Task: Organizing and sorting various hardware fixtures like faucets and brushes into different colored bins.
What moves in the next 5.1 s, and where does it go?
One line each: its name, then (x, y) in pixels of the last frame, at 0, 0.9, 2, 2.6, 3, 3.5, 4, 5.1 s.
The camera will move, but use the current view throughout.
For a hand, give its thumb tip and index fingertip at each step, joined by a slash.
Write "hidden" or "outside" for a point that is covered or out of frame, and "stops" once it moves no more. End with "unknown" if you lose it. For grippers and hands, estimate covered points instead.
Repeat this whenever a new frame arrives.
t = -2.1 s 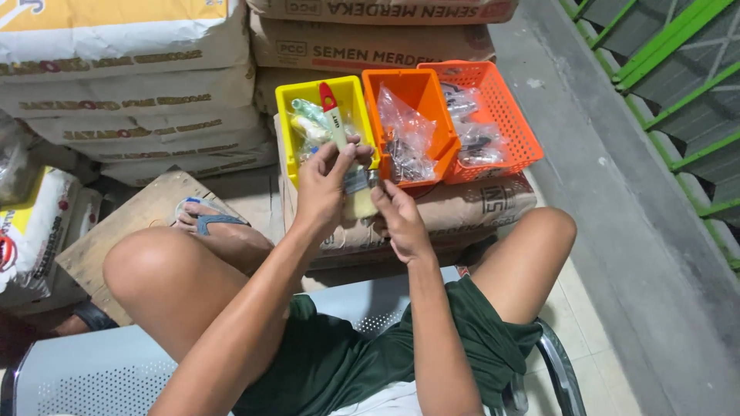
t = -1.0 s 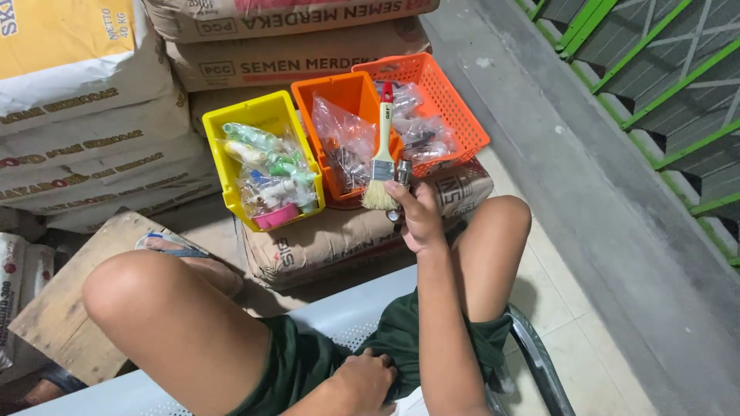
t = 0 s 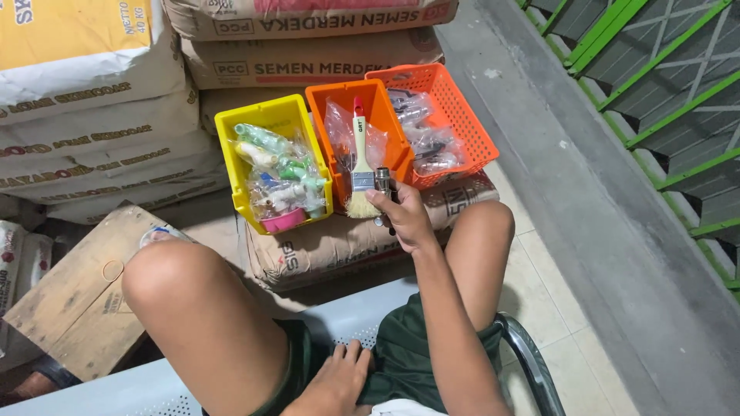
paintbrush with red-tipped cream handle: (361, 156) (350, 147) (270, 156) (302, 161) (284, 152) (295, 163) (286, 150) (295, 150)
metal faucet with black lever: (384, 192) (379, 180) (345, 193) (355, 194) (349, 182) (355, 184) (348, 180) (351, 178)
left hand: (372, 409)/(370, 364) (354, 370)/(353, 308) (301, 172)/(307, 156) (325, 178)/(327, 157) (300, 165)/(306, 150) (311, 170)/(315, 154) (307, 159)/(312, 143) (313, 165)/(315, 151)
right hand: (369, 192)/(376, 197) (362, 186)/(368, 188) (341, 191)/(332, 176) (361, 179)/(349, 172) (360, 177)/(349, 171) (362, 174)/(350, 168) (361, 177)/(350, 176) (360, 176)/(352, 176)

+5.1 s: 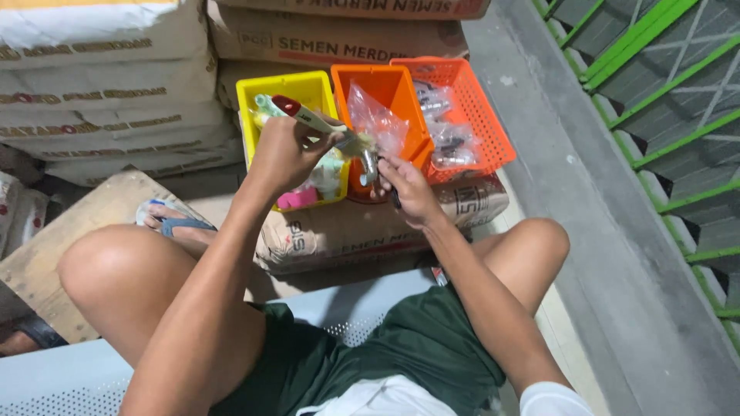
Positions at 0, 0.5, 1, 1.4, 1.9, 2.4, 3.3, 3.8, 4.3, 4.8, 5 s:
paintbrush with red-tipped cream handle: (323, 125) (332, 133) (312, 125) (287, 136) (297, 150) (271, 152) (295, 162) (288, 151) (303, 163) (292, 149) (284, 142)
metal faucet with black lever: (371, 162) (377, 157) (367, 157) (361, 158) (360, 176) (346, 153) (347, 188) stops
left hand: (339, 142)/(342, 129) (345, 143)/(353, 127) (328, 138)/(336, 121) (313, 147)/(316, 126) (320, 162)/(324, 142) (298, 157)/(297, 140) (312, 171)/(311, 155) (310, 168)/(312, 153) (321, 175)/(322, 156) (319, 164)/(318, 150) (314, 156)/(310, 144)
right hand: (381, 161)/(372, 160) (390, 155)/(378, 151) (377, 151)/(367, 149) (373, 150)/(366, 150) (370, 182)/(366, 159) (361, 161)/(353, 146) (358, 193)/(351, 171) (356, 193)/(349, 174) (361, 190)/(354, 169) stops

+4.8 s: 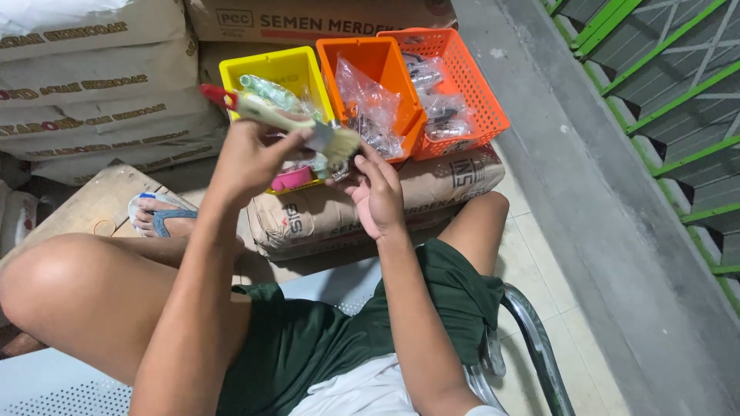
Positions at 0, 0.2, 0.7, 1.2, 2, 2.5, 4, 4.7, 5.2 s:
paintbrush with red-tipped cream handle: (283, 120) (275, 113) (294, 124) (279, 114) (300, 133) (309, 135) (306, 136) (309, 143) (314, 147)
metal faucet with black lever: (343, 165) (341, 162) (345, 167) (346, 157) (365, 152) (385, 153) (376, 153) (366, 146) (362, 142)
left hand: (312, 135)/(310, 121) (307, 126)/(302, 115) (317, 141)/(315, 124) (309, 132)/(308, 116) (326, 146)/(326, 128) (329, 145)/(327, 137) (327, 144)/(323, 133) (327, 148)/(325, 130) (342, 163)/(339, 145)
right hand: (359, 161)/(353, 139) (353, 163)/(348, 142) (361, 162)/(355, 139) (356, 161)/(350, 139) (379, 157)/(369, 135) (380, 147)/(381, 141) (377, 148)/(383, 142) (379, 149)/(385, 143) (375, 154)/(378, 143)

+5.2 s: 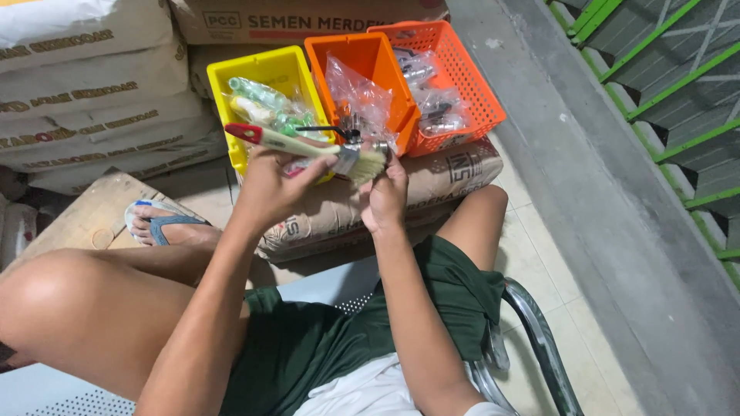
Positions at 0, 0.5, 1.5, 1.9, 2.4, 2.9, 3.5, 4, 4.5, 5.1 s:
paintbrush with red-tipped cream handle: (304, 149) (310, 134) (328, 110) (375, 90) (389, 166) (386, 166) (388, 140) (385, 140) (383, 149) (322, 109)
metal faucet with black lever: (355, 141) (351, 152) (344, 155) (335, 161) (299, 132) (291, 136) (312, 144) (313, 145) (312, 144) (196, 105)
left hand: (333, 164)/(330, 146) (326, 140)/(333, 154) (359, 168)/(354, 152) (348, 149)/(349, 159) (286, 118)/(316, 124) (276, 120)/(299, 128) (313, 127)/(346, 144) (303, 118)/(336, 138) (295, 121)/(330, 141) (181, 93)/(193, 91)
right hand: (368, 153)/(371, 142) (334, 173)/(342, 146) (357, 152)/(356, 148) (386, 150)/(392, 142) (397, 142)/(394, 131) (392, 149)/(382, 128) (377, 146)/(370, 161) (361, 144)/(362, 133) (360, 153)/(364, 142) (312, 116)/(325, 129)

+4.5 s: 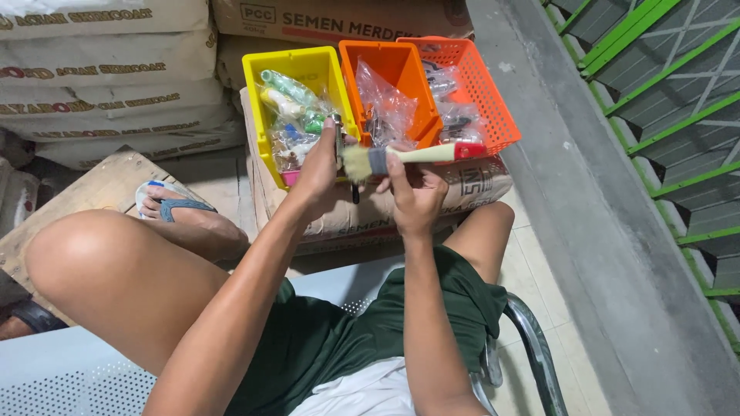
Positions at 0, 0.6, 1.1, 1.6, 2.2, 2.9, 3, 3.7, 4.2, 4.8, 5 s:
paintbrush with red-tipped cream handle: (412, 156) (354, 112) (330, 115) stops
metal faucet with black lever: (341, 144) (234, 96) (247, 89) (390, 114) (457, 136) (490, 138) (481, 139) (404, 177) (386, 169) (426, 161) (419, 175)
clear plastic bag: (385, 97) (385, 97) (385, 97) (385, 97) (385, 120) (407, 121) (396, 133) (330, 157) (361, 169) (381, 157) (375, 143)
left hand: (329, 121)/(357, 143) (224, 82)/(232, 82) (236, 79)/(244, 78) (400, 94)/(403, 102) (398, 143)/(390, 132) (411, 82)/(394, 109) (385, 101)/(377, 118) (333, 135)/(319, 131) (367, 177)/(366, 147) (361, 152)/(349, 165) (339, 141)/(337, 156)
right hand: (389, 158)/(394, 147) (343, 117)/(353, 131) (316, 98)/(323, 82) (397, 139)/(393, 118) (466, 152)/(458, 149) (506, 151)/(502, 150) (500, 151)/(497, 150) (409, 160)/(409, 144) (372, 179)/(386, 144) (410, 160)/(432, 143) (422, 172)/(438, 143)

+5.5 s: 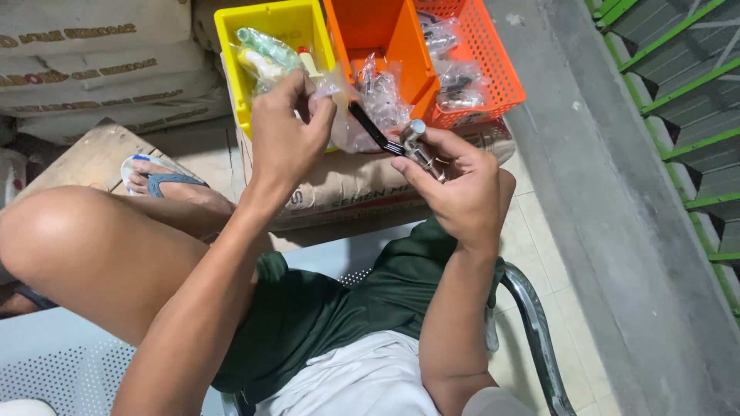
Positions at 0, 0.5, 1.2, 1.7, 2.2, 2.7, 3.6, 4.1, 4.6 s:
metal faucet with black lever: (410, 147) (406, 148) (384, 152) (376, 113) (359, 102) (352, 148) (378, 98) (385, 95) (384, 108)
clear plastic bag: (353, 116) (362, 119) (362, 135) (324, 60) (339, 75) (328, 142) (373, 64) (380, 71) (370, 89)
left hand: (323, 98)/(316, 116) (359, 138)/(347, 142) (371, 137)/(360, 153) (366, 123)/(360, 99) (383, 135)/(380, 126) (338, 119)/(333, 109) (370, 114)/(357, 113) (372, 135)/(367, 131) (342, 82)/(307, 28)
right hand: (395, 160)/(407, 131) (402, 163)/(419, 129) (372, 156)/(372, 134) (392, 114)/(386, 101) (391, 118)/(385, 99) (354, 153)/(349, 123) (394, 119)/(382, 116) (396, 115)/(393, 114) (407, 124)/(403, 103)

